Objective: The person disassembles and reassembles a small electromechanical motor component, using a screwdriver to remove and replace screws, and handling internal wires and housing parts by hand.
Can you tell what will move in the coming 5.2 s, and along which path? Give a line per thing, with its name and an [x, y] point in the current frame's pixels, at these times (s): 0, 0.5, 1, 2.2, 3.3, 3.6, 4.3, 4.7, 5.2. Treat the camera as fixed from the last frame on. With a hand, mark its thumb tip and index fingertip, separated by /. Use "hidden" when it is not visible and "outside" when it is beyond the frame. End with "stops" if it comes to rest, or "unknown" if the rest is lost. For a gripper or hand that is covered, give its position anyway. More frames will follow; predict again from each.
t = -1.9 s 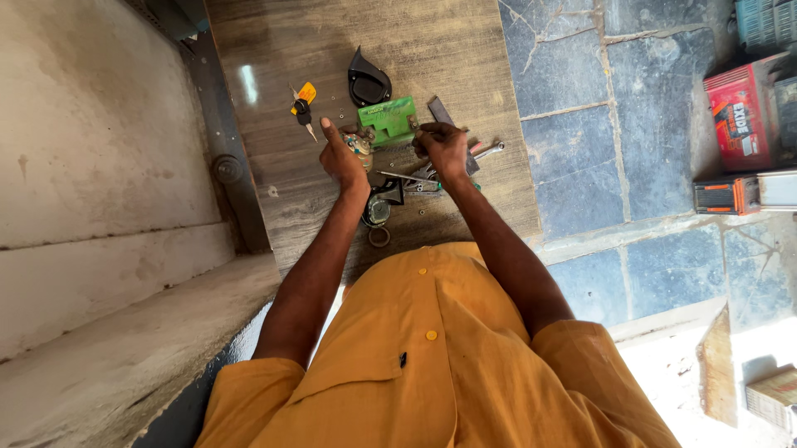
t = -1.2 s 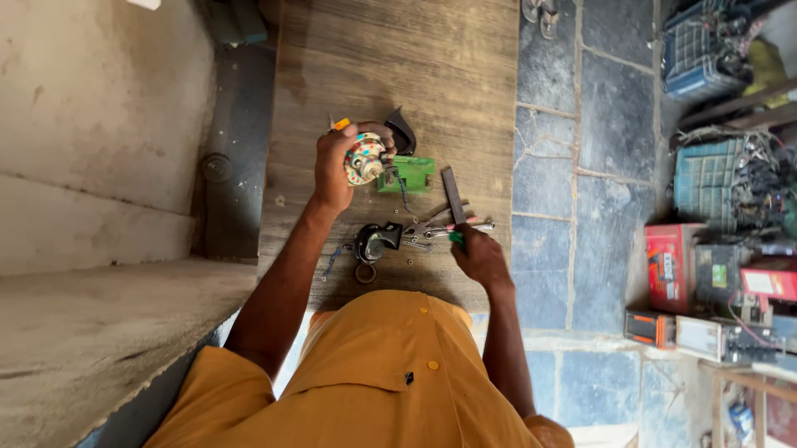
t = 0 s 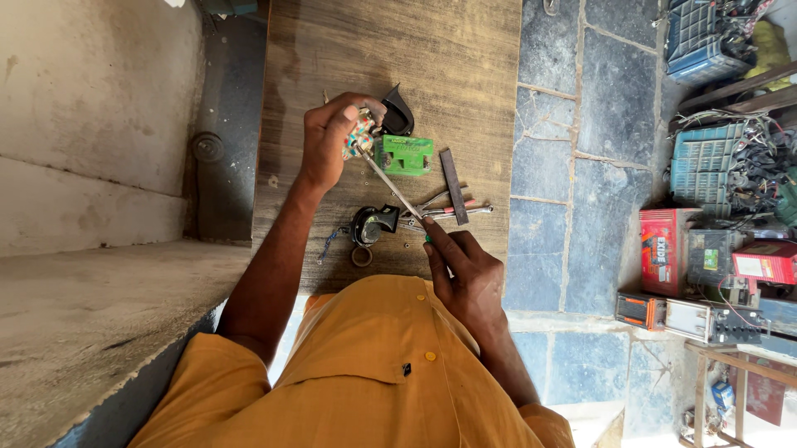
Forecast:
round metal horn unit with colorful spots and wires: [359, 133] [370, 145] [376, 151] [373, 150] [381, 151] [384, 153] [369, 141] [361, 143] [382, 149]
green-handled screwdriver: [406, 204] [420, 223] [424, 228] [419, 222] [423, 214] [420, 223] [420, 225] [419, 223] [416, 210]
left hand: [354, 109]/[379, 111] [379, 122]/[394, 122] [380, 125]/[396, 122] [379, 123]/[395, 119] [388, 128]/[400, 127] [390, 130]/[401, 129] [365, 113]/[389, 119] [345, 109]/[377, 113] [361, 110]/[401, 118]
right hand: [429, 245]/[428, 218] [434, 250]/[432, 230] [437, 250]/[427, 238] [433, 254]/[440, 234] [436, 253]/[451, 232] [430, 258]/[440, 241] [430, 245]/[436, 235] [427, 241]/[437, 224] [399, 213]/[439, 162]

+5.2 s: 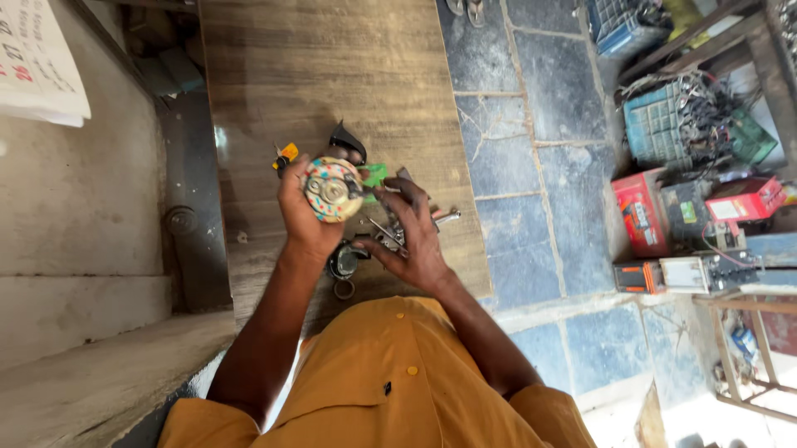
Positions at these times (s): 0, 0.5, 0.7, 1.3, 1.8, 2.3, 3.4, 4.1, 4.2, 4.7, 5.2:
round metal horn unit with colorful spots and wires: [331, 189] [363, 208] [356, 209] [342, 212] [338, 213] [340, 208] stops
left hand: [303, 159]/[341, 157] [337, 180]/[381, 175] [330, 176]/[368, 176] [329, 189]/[340, 188] stops
right hand: [359, 243]/[380, 189] [374, 239]/[392, 212] [376, 240]/[390, 213] [398, 210]/[399, 205] [391, 214]/[392, 212] [391, 208]/[396, 206] [393, 202]/[393, 198] stops

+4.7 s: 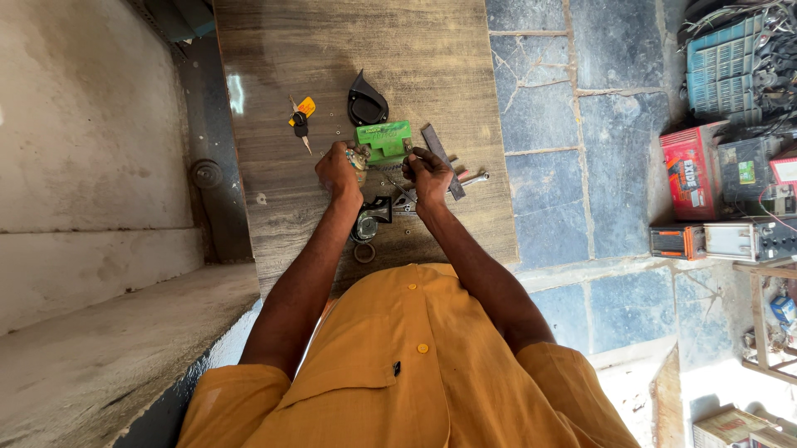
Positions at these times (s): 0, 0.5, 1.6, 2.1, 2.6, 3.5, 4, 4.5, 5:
round metal horn unit with colorful spots and wires: [356, 159] [357, 160] [318, 140] [315, 143] [315, 141] [315, 137] [316, 135] [304, 116] [297, 119]
green-handled screwdriver: [405, 194] [405, 194] [460, 189] [376, 197] [368, 202] [371, 200] [376, 198] [375, 172] [372, 181]
left hand: [343, 144]/[356, 145] [343, 144]/[355, 145] [298, 117]/[330, 112] [296, 118]/[326, 112] [298, 117]/[327, 111] [300, 113]/[330, 106] [304, 111]/[331, 107] [293, 87]/[317, 85] [283, 91]/[307, 83]
right hand: [411, 156]/[413, 149] [411, 156]/[412, 150] [465, 188]/[450, 184] [398, 230]/[391, 199] [392, 233]/[385, 207] [395, 229]/[387, 202] [405, 228]/[391, 203] [420, 197]/[389, 181] [396, 203]/[403, 180]

